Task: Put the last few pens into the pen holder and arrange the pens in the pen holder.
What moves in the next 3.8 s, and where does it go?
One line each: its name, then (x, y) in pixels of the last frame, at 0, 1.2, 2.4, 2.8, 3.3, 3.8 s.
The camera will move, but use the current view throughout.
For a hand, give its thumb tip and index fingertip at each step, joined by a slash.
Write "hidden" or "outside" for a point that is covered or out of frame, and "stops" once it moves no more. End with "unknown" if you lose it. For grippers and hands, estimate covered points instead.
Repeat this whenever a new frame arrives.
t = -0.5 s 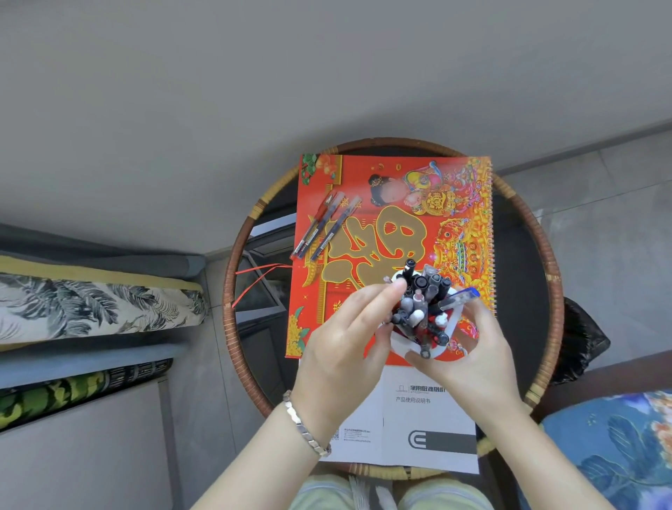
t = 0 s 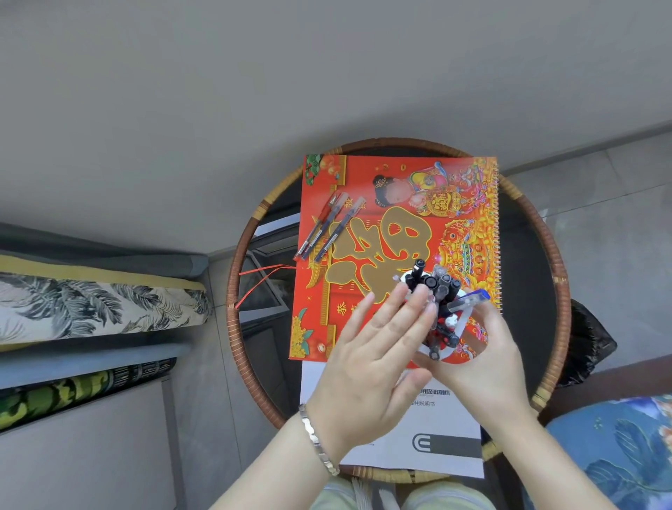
white pen holder with pens: (441, 313) (446, 285) (435, 329) (431, 325) (434, 324) (438, 324)
translucent purple-capped pen: (324, 225) (344, 230) (353, 315) (368, 278) (383, 269) (311, 280)
translucent purple-capped pen: (339, 229) (357, 227) (355, 330) (368, 282) (390, 269) (415, 281)
left hand: (428, 353)/(431, 297) (349, 253)/(346, 249) (388, 311)/(389, 315) (392, 281)/(408, 279) (411, 282)/(424, 273) (300, 253)/(333, 252)
right hand: (409, 351)/(436, 308) (427, 326)/(459, 284) (411, 372)/(440, 318) (401, 369)/(438, 316) (413, 369)/(444, 322) (420, 369)/(448, 314)

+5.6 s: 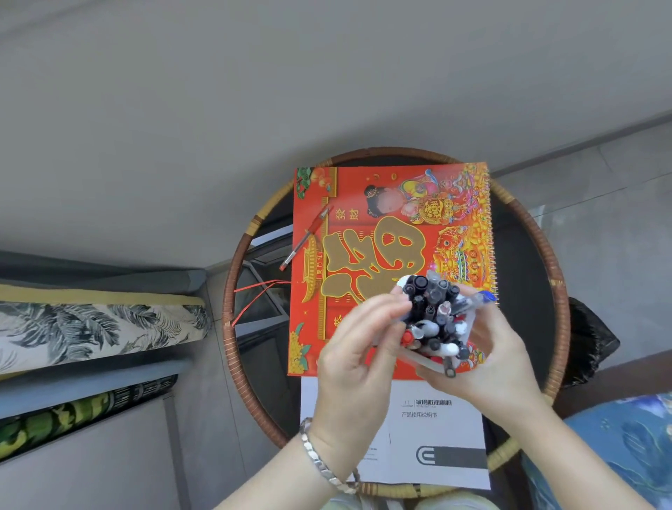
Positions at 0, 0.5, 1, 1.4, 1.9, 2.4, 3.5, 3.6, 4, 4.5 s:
white pen holder with pens: (436, 324) (427, 294) (411, 294) (427, 301) (430, 323) (439, 336) (434, 342) (429, 332) (388, 288) (391, 285)
red gel pen: (307, 236) (307, 236) (314, 229) (308, 236) (329, 314) (338, 344) hidden hidden hidden hidden
left hand: (401, 315)/(413, 296) (395, 302)/(399, 242) (304, 253)/(297, 247) (340, 264)/(337, 246) (343, 304)/(365, 298) (373, 333)/(372, 332) (414, 339)/(409, 294) (407, 333)/(410, 282) (371, 263)/(384, 253) (380, 276)/(370, 261)
right hand: (416, 380)/(437, 294) (412, 348)/(429, 264) (398, 336)/(417, 283) (414, 345)/(437, 286) (401, 373)/(436, 305) (413, 388)/(444, 313) (411, 392)/(434, 313) (412, 384)/(433, 307) (387, 330)/(396, 253) (397, 320)/(410, 257)

